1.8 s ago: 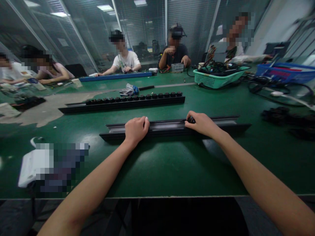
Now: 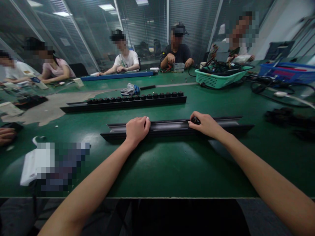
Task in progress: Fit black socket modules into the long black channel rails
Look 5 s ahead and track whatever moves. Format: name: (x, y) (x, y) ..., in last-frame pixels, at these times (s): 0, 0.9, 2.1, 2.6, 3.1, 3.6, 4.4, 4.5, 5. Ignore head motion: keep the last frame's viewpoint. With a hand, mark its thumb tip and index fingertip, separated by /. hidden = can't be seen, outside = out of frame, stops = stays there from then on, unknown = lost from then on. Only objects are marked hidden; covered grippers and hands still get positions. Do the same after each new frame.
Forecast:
black socket module: (195, 121) (196, 120) (199, 121) (201, 120) (202, 120) (203, 120) (205, 120) stops
right hand: (189, 123)/(191, 122) (190, 122)/(192, 121) (193, 122)/(195, 121) (194, 122)/(196, 121) (195, 122)/(196, 122) (196, 122)/(198, 121) (197, 123)/(199, 121) stops

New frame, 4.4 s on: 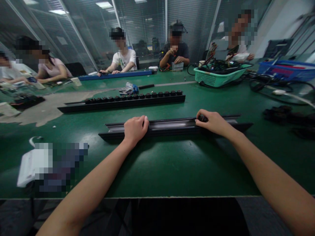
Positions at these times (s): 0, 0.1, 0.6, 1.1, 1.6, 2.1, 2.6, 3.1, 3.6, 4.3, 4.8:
black socket module: (203, 119) (203, 118) (205, 118) (207, 118) (207, 119) (208, 119) (208, 119) (211, 119) (213, 119) (216, 118) (215, 118)
right hand: (196, 121)/(198, 120) (196, 121)/(198, 120) (197, 121)/(200, 120) (199, 121)/(202, 120) (199, 120)/(202, 119) (200, 120)/(201, 119) (202, 120)/(202, 120) (203, 120)/(203, 119) (205, 120)/(205, 120) (207, 120)/(209, 119) (208, 120)/(209, 118)

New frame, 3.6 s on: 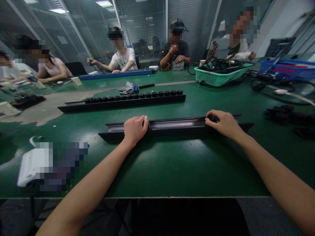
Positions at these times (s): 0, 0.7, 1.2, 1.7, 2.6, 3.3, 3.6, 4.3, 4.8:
black socket module: (213, 119) (216, 118) (216, 118) (220, 118) (224, 117) (228, 117) (228, 117) (226, 118) (229, 116)
right hand: (206, 120)/(206, 119) (208, 120)/(209, 119) (208, 120)/(210, 118) (212, 119)/(215, 117) (214, 119)/(219, 117) (218, 118)/(224, 116) (219, 118)/(225, 117) (218, 116)/(227, 118) (221, 116)/(228, 118)

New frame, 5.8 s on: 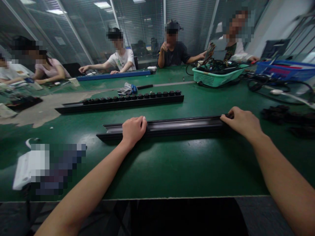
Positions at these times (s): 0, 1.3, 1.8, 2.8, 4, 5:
black socket module: (230, 116) (233, 116) (236, 116) (242, 116) hidden hidden
right hand: (222, 116)/(229, 117) (224, 116)/(231, 117) (227, 116)/(234, 116) (233, 116)/(240, 116) (254, 119)/(264, 120) (281, 110)/(303, 108)

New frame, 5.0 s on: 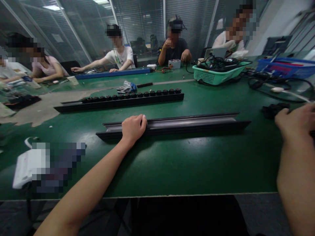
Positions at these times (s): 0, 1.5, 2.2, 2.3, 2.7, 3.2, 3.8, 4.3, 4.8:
right hand: (281, 108)/(304, 105) (141, 127)/(143, 121) (141, 126)/(145, 122) (142, 125)/(145, 122) (143, 125)/(147, 123) (144, 124)/(147, 123) (144, 125)/(148, 124) stops

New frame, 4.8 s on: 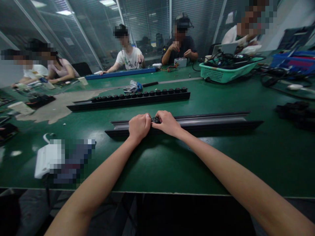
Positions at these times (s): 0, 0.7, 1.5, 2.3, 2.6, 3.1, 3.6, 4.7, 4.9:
black socket module: (157, 120) (157, 120) (159, 120) (160, 121) (160, 120) (161, 120) (162, 120) stops
right hand: (152, 123)/(157, 121) (152, 123)/(157, 121) (154, 123)/(159, 120) (156, 126)/(161, 122) (156, 124)/(161, 121) (157, 124)/(161, 122) (159, 124)/(163, 121) (160, 124)/(164, 121) (160, 125)/(165, 121)

